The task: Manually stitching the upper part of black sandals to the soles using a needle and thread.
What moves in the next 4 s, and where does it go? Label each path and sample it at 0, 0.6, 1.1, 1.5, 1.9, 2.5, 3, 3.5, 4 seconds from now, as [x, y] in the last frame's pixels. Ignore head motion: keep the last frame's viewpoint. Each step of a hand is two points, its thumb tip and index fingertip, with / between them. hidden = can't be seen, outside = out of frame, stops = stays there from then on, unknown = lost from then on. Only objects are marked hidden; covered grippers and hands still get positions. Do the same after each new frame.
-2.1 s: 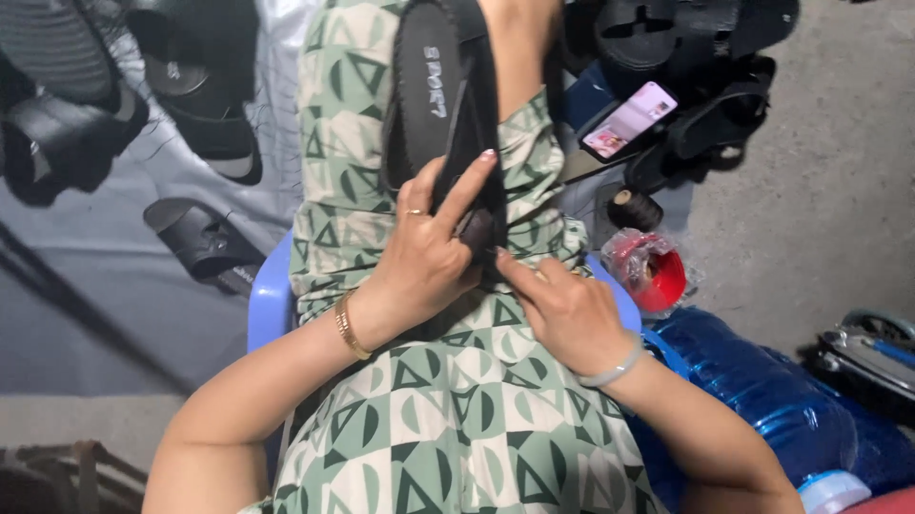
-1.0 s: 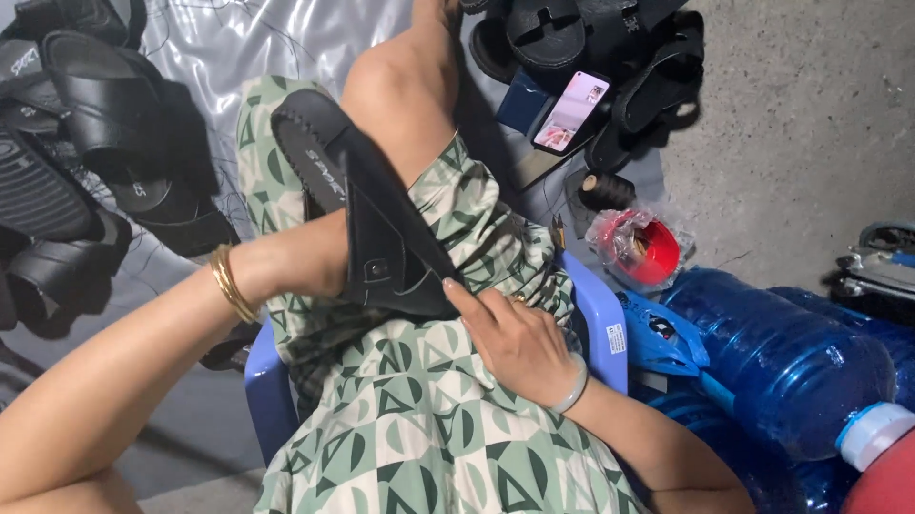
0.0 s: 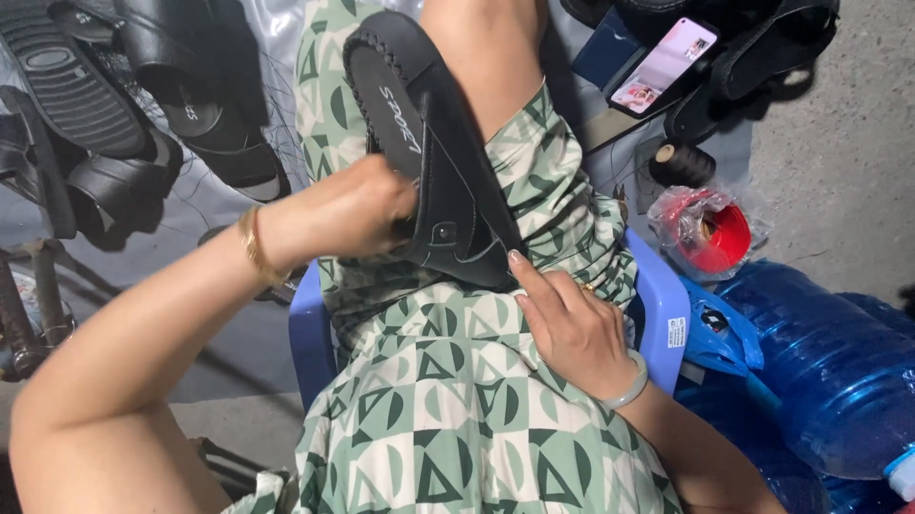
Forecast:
black SPORT sandal: [436, 154] [434, 156] [428, 155] [426, 172] [426, 172] [426, 172] [426, 172] [426, 172] [430, 148]
wooden-handled stitching awl: [533, 274] [527, 282] [701, 296] [555, 304] [582, 309] hidden hidden [575, 321] [545, 312]
black stitching thread: hidden hidden [582, 269] [511, 296] [523, 291] [546, 300] [554, 276] [526, 307] hidden
left hand: [402, 227]/[410, 225] [436, 225]/[447, 224] [416, 212]/[435, 207] [345, 192]/[317, 207] [294, 155]/[278, 180] [262, 136]/[256, 147] [138, 110]/[173, 129] [129, 65]/[155, 107] [501, 301]/[475, 230]
right hand: [522, 297]/[511, 259] [514, 294]/[511, 256] [696, 324]/[679, 286] [527, 305]/[540, 287] [559, 293]/[549, 286] [631, 344]/[643, 342] [671, 243]/[660, 191] [569, 301]/[589, 322] [514, 308]/[522, 313]

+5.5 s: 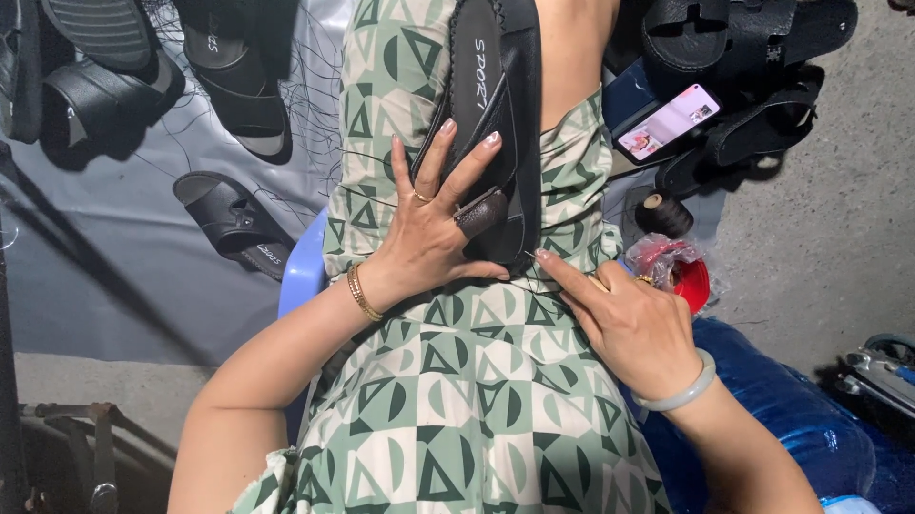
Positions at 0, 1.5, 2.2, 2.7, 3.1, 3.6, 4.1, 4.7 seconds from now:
black SPORT sandal: [490, 126] [499, 151] [494, 161] [495, 138] [497, 128] [485, 138] [477, 132] [481, 138]
wooden-handled stitching awl: [575, 278] [561, 297] [561, 274] [557, 268] [570, 273] [550, 272] [670, 306] [666, 314]
black stitching thread: [357, 193] hidden hidden hidden hidden hidden [585, 287] [580, 289]
left hand: [518, 278]/[507, 207] [506, 302]/[526, 217] [446, 182]/[433, 182] [467, 185]/[456, 176] [466, 168]/[468, 157] [462, 206]/[457, 202] [431, 178]/[431, 177] [359, 75]/[355, 71]
right hand: [569, 292]/[546, 257] [545, 301]/[538, 272] [555, 291]/[547, 248] [546, 287]/[535, 253] [555, 281]/[539, 246] [534, 285]/[534, 246] [662, 310]/[673, 348] [647, 319]/[642, 288]

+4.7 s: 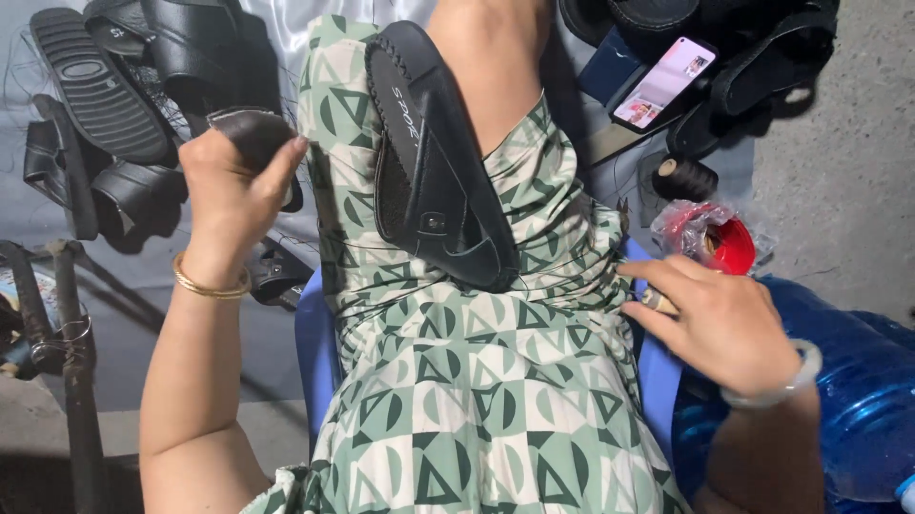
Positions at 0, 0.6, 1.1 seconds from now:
wooden-handled stitching awl: [653, 298] [598, 333] [590, 318]
black stitching thread: [560, 287] [543, 300] [537, 289]
left hand: [302, 136]/[297, 135] [286, 143]/[283, 144] [249, 138]/[245, 144]
right hand: [634, 306]/[624, 275] [569, 351]/[581, 336] [565, 338]/[590, 310]

